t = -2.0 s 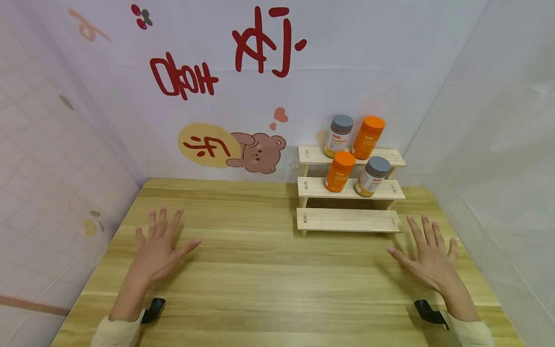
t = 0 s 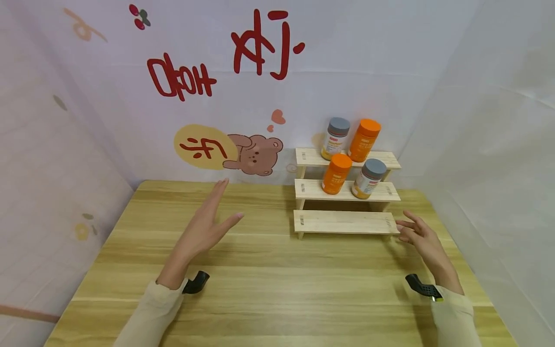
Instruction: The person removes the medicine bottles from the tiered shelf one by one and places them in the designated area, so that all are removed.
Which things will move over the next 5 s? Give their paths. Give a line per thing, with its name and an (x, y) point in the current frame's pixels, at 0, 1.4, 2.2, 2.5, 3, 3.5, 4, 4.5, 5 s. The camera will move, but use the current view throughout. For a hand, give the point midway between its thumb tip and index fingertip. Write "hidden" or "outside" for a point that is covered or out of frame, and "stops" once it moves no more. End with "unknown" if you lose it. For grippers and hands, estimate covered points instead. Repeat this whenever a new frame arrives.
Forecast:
white medicine bottle with gray cap: (335, 139) (335, 139) (335, 139) (335, 139) (335, 139) (335, 139) (336, 139) (330, 139) (319, 138)
left hand: (234, 198) (284, 175) (303, 155) (307, 148) (319, 131) (337, 124) (342, 125) (337, 125) (322, 123)
right hand: (406, 219) (393, 218) stops

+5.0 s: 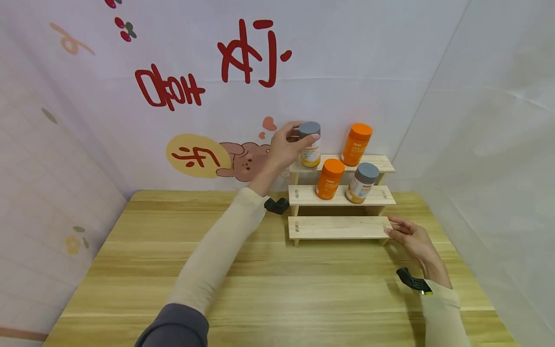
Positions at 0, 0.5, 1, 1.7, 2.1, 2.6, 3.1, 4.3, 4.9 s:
white medicine bottle with gray cap: (310, 145) (295, 148) (278, 155) (264, 175) (258, 187) (257, 195) stops
left hand: (313, 129) (295, 133) (276, 141) (263, 163) (257, 177) (258, 187) (255, 188) (278, 155) (307, 140)

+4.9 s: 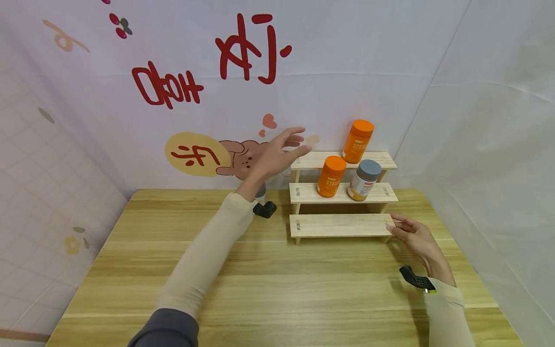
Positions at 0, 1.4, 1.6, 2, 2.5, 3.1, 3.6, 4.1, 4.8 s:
orange medicine bottle: (357, 142) (357, 142) (357, 142) (358, 143) (354, 141) (343, 141) (327, 142) (310, 143) (284, 151)
left hand: (308, 137) (360, 125) (364, 126) (367, 128) (363, 126) (350, 127) (334, 128) (316, 129) (288, 138)

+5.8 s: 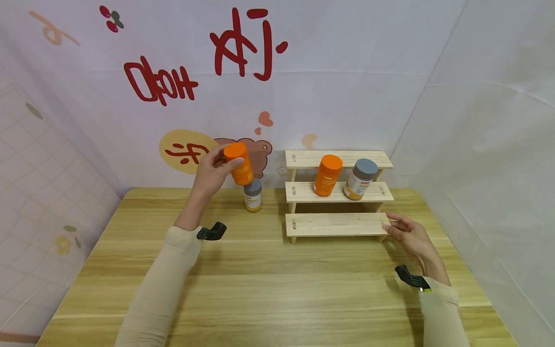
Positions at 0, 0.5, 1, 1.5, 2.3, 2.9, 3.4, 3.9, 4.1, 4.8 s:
orange medicine bottle: (239, 164) (228, 172) (226, 183) (230, 192) stops
left hand: (237, 151) (226, 161) (225, 173) (228, 184) (223, 186) (222, 169) (238, 164) (269, 162) (278, 163) (294, 159)

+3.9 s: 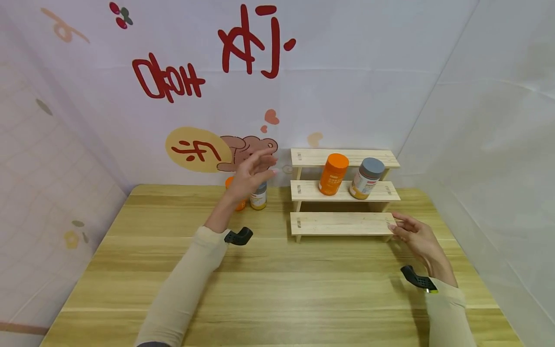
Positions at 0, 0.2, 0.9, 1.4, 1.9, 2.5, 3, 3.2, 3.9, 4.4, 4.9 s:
orange medicine bottle: (334, 174) (334, 174) (334, 174) (334, 174) (333, 174) (335, 176) (333, 180) (332, 180) (318, 185) (300, 184) (281, 183)
left hand: (275, 160) (284, 161) (300, 157) (323, 162) (339, 164) (341, 166) (340, 169) (338, 170) (322, 175) (303, 173) (282, 173)

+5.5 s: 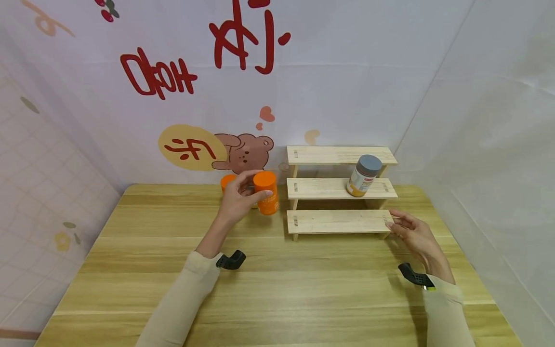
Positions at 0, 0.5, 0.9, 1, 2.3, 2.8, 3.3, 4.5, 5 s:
orange medicine bottle: (266, 193) (259, 201) (256, 207) (255, 209) stops
left hand: (266, 182) (260, 193) (256, 200) (256, 202) (256, 191) (276, 181) (303, 181) (352, 177) (364, 175)

